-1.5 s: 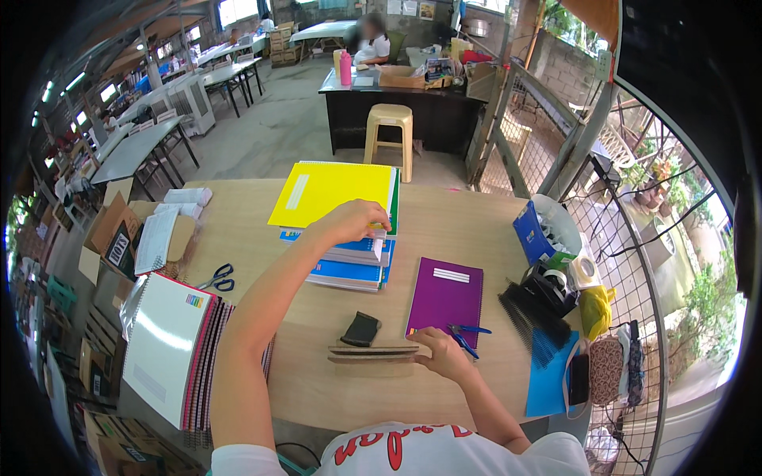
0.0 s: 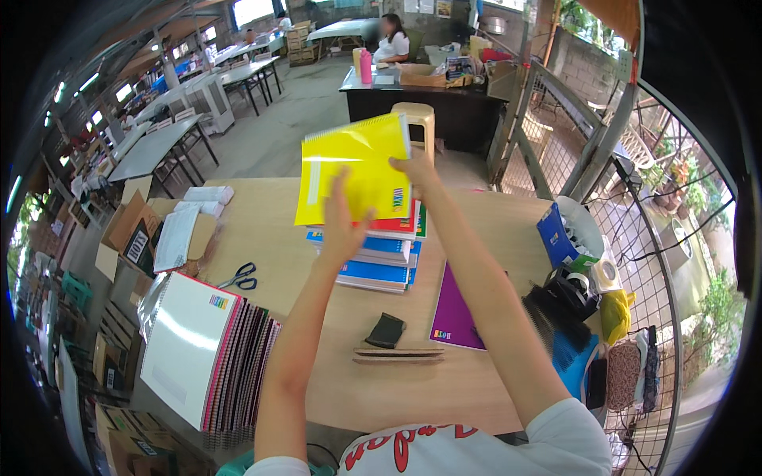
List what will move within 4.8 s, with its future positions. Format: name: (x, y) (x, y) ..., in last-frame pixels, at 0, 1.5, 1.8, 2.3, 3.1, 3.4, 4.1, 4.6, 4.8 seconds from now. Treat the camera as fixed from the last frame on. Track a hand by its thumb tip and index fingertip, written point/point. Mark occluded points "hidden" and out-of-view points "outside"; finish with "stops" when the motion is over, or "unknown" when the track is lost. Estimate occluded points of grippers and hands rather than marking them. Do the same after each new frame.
yellow notebook: (355, 170) (396, 350) (395, 354) (397, 359) (391, 358) (390, 359) (391, 367) (390, 358) (390, 357)
left hand: (356, 200)/(330, 172) (357, 368)/(343, 336) (410, 382)/(405, 365) (465, 358)/(460, 348) (450, 361)/(453, 355) (451, 361)/(453, 355) (443, 389)/(451, 385) (453, 367)/(453, 365) (453, 366)/(453, 364)
right hand: (386, 157)/(389, 151) (427, 365)/(430, 346) (425, 369)/(427, 352) (534, 320)/(539, 314) (483, 350)/(475, 340) (477, 353)/(470, 345) (473, 384)/(468, 380) (471, 368)/(469, 359) (471, 364)/(469, 359)

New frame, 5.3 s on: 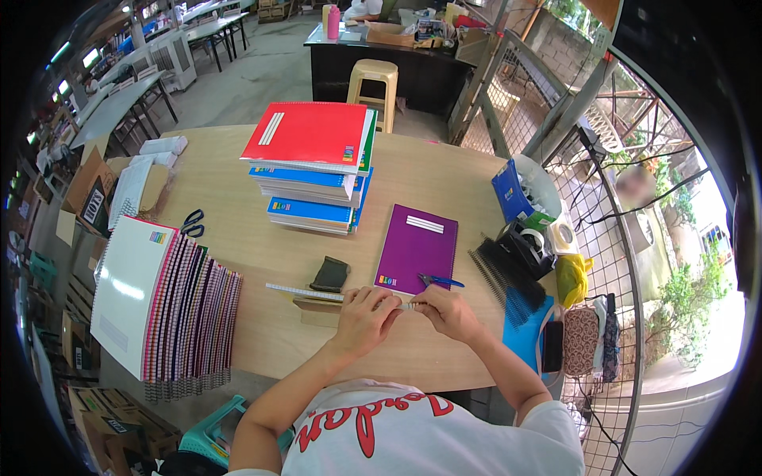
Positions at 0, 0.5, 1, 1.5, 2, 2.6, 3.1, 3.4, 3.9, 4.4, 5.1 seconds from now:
yellow notebook: (330, 295) (330, 298) (328, 299) (322, 295) (320, 299) (342, 304) (330, 302) (341, 299) stops
dark rubber pad: (331, 274) (331, 274) (338, 273) (409, 300) (398, 291) (378, 279) (352, 292) (348, 271) (333, 274) (304, 274) (344, 275)
black spiral coil: (438, 303) (440, 317) (441, 331) (429, 328) (420, 317) (404, 310) (383, 316) (376, 307) (363, 298) (351, 305) (346, 295)
left hand: (398, 310)/(396, 305) (400, 316)/(399, 310) (409, 325)/(405, 314) (387, 320)/(378, 311) (387, 317)/(374, 289) (355, 307)/(336, 288) (314, 290)/(277, 265) (318, 292)/(288, 271) (316, 293)/(288, 270) (296, 286)/(282, 266) (297, 281)/(289, 276)
right hand: (416, 311)/(416, 301) (407, 311)/(404, 292) (347, 293)/(330, 275) (430, 321)/(406, 311) (412, 297)/(391, 289) (385, 302)/(372, 285) (376, 277)/(349, 273) (358, 288)/(342, 274) (331, 283)/(319, 269) (310, 271)/(306, 263) (430, 293)/(442, 271)

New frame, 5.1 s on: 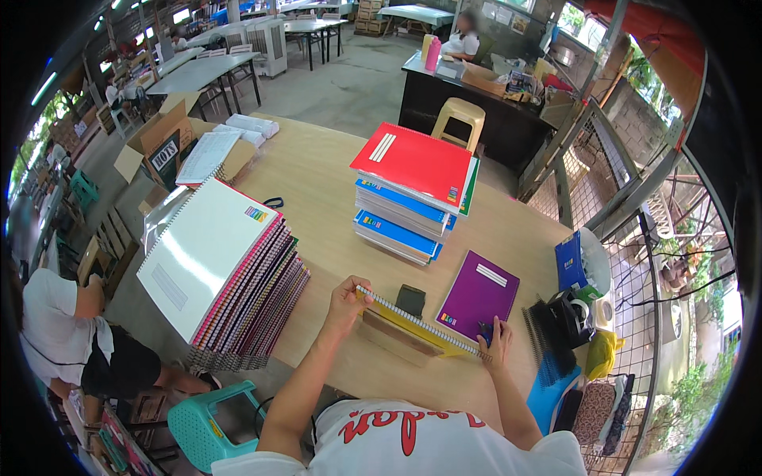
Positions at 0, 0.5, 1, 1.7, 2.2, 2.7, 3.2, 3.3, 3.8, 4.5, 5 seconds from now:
yellow notebook: (412, 326) (419, 331) (414, 332) (358, 326) (187, 252) (205, 257) stops
red notebook: (413, 164) (413, 164) (413, 164) (413, 164) (413, 164) (413, 164) (414, 164) (420, 168) (454, 172) (369, 297) (397, 324)
blue-handled pliers: (486, 332) (386, 290) (363, 289) (491, 338) (487, 339) (485, 342) (466, 359) (468, 361) (475, 360) stops
black spiral coil: (417, 321) (423, 327) (421, 325) (422, 336) (206, 275) (233, 277) stops
left hand: (375, 297)/(368, 290) (377, 295)/(372, 289) (378, 296)/(371, 289) (372, 236)/(380, 231) (241, 184)/(236, 186) (268, 202)/(266, 200) (365, 151)/(355, 148) (370, 154)/(361, 152) (373, 175)/(376, 153) (336, 294)/(334, 278) (355, 332)/(353, 299)
right hand: (478, 338)/(494, 322) (403, 286)/(397, 268) (385, 291)/(381, 280) (486, 342)/(497, 330) (483, 344)/(494, 331) (483, 350)/(494, 335) (469, 366)/(477, 352) (478, 366)/(486, 352) (498, 232)/(508, 214) (407, 319)/(412, 313) (423, 349)/(435, 325)

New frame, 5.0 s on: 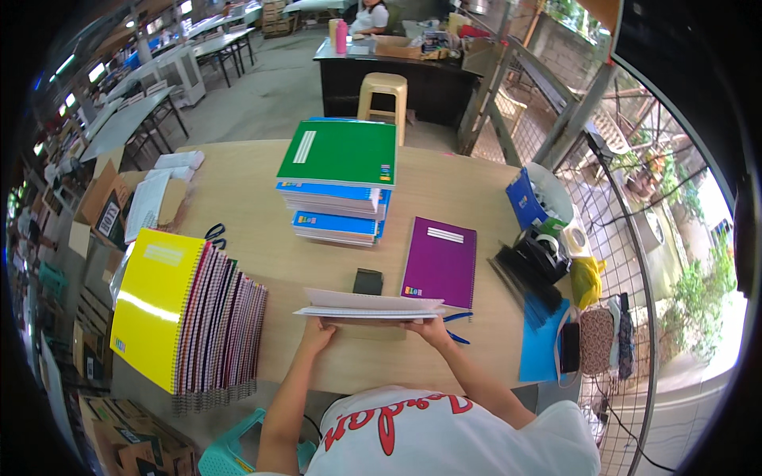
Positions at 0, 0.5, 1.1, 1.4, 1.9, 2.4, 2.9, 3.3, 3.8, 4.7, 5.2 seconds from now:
dark rubber pad: (368, 282) (368, 282) (368, 282) (368, 282) (368, 282) (368, 282) (368, 282) (368, 282) (368, 282) (444, 313) (434, 294)
black spiral coil: hidden hidden hidden (513, 272) (478, 310) (467, 306) (467, 315) (463, 319) (464, 329) (466, 330) (451, 323)
left hand: (332, 329)/(320, 297) (331, 319)/(297, 299) (423, 308)/(428, 302) (422, 313)/(429, 307) (426, 320)/(430, 315) (426, 318)/(430, 313) (427, 316)/(430, 310) (423, 318)/(427, 315) (436, 335)/(438, 327) (414, 324)/(414, 319) (422, 325)/(413, 297)
right hand: (400, 328)/(406, 301) (402, 325)/(405, 310) (502, 278)/(506, 277) (516, 267)/(513, 264) (454, 312)/(448, 304) (454, 319)/(450, 314) (452, 318)/(449, 312) (438, 323)/(440, 309) (438, 311)/(435, 296) (451, 322)/(431, 311) (435, 308)/(433, 290)

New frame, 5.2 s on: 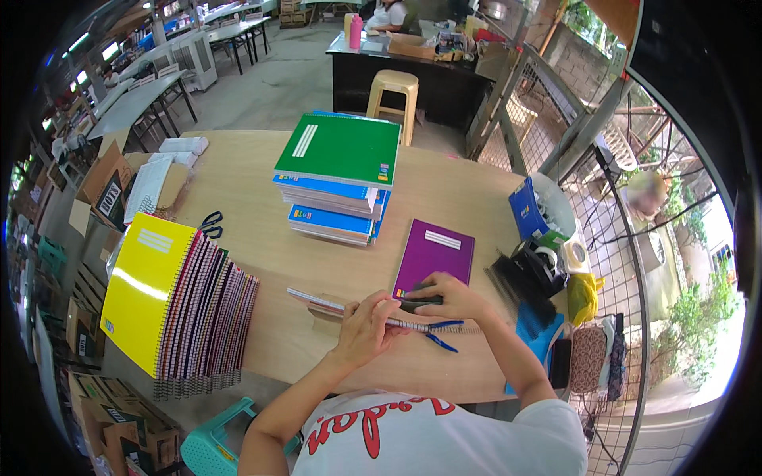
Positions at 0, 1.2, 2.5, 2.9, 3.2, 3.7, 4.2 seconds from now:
red notebook: (339, 308) (354, 314) (363, 312) (368, 308) (363, 308) (367, 317) (366, 310)
dark rubber pad: (420, 299) (378, 309) (366, 298) (357, 284) (334, 287) (331, 277) (331, 272)
black spiral coil: (436, 330) (400, 331) (409, 328) (390, 316) (381, 314) (372, 317) (376, 310)
left hand: (405, 330)/(396, 301) (347, 309)/(307, 283) (348, 308)/(316, 283) (348, 309)/(315, 283) (348, 308)/(308, 278) (310, 295)/(296, 277) (310, 293)/(297, 278)
right hand: (421, 313)/(420, 295) (403, 304)/(375, 298) (372, 297)/(357, 287) (358, 292)/(350, 281) (341, 297)/(331, 285) (331, 288)/(330, 276) (331, 282)/(329, 272)

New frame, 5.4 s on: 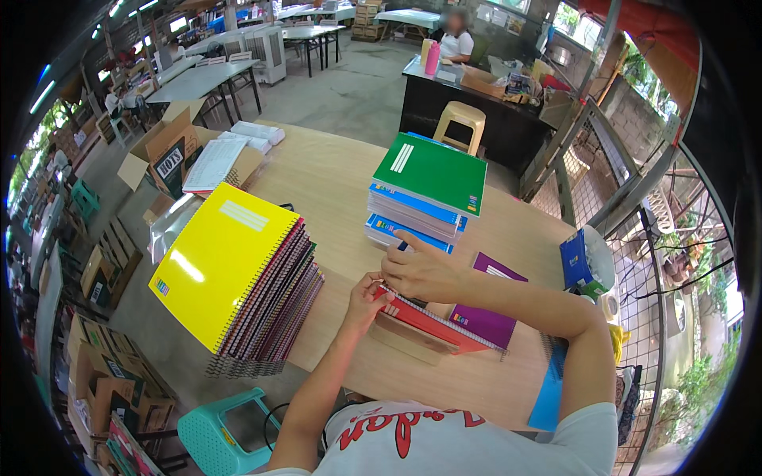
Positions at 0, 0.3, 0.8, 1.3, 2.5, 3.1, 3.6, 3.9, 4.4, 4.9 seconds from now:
red notebook: (432, 325) (433, 324) (438, 326) (341, 193) (222, 254) stops
blue-handled pliers: (399, 252) (398, 254) (482, 271) (512, 362) (516, 354) (519, 355) (535, 365) (535, 365) (535, 365) hidden
black spiral coil: (441, 319) (439, 318) (441, 313) (274, 69) (182, 226) (182, 226) hidden hidden hidden hidden
left hand: (396, 295)/(388, 274) (396, 293)/(387, 270) (397, 293)/(390, 272) (232, 130)/(240, 109) (394, 193)/(387, 179) (384, 170)/(369, 172) (466, 220)/(483, 211) (461, 220)/(475, 216) (462, 215)/(476, 211) (447, 173)/(447, 147)
right hand: (400, 279)/(396, 275) (404, 282)/(400, 276) (473, 281)/(478, 262) (507, 368)/(520, 358) (510, 360)/(524, 352) (515, 359)/(534, 349) (520, 333)/(537, 318) (520, 340)/(537, 325) (522, 325)/(537, 312) (466, 142)/(454, 161)

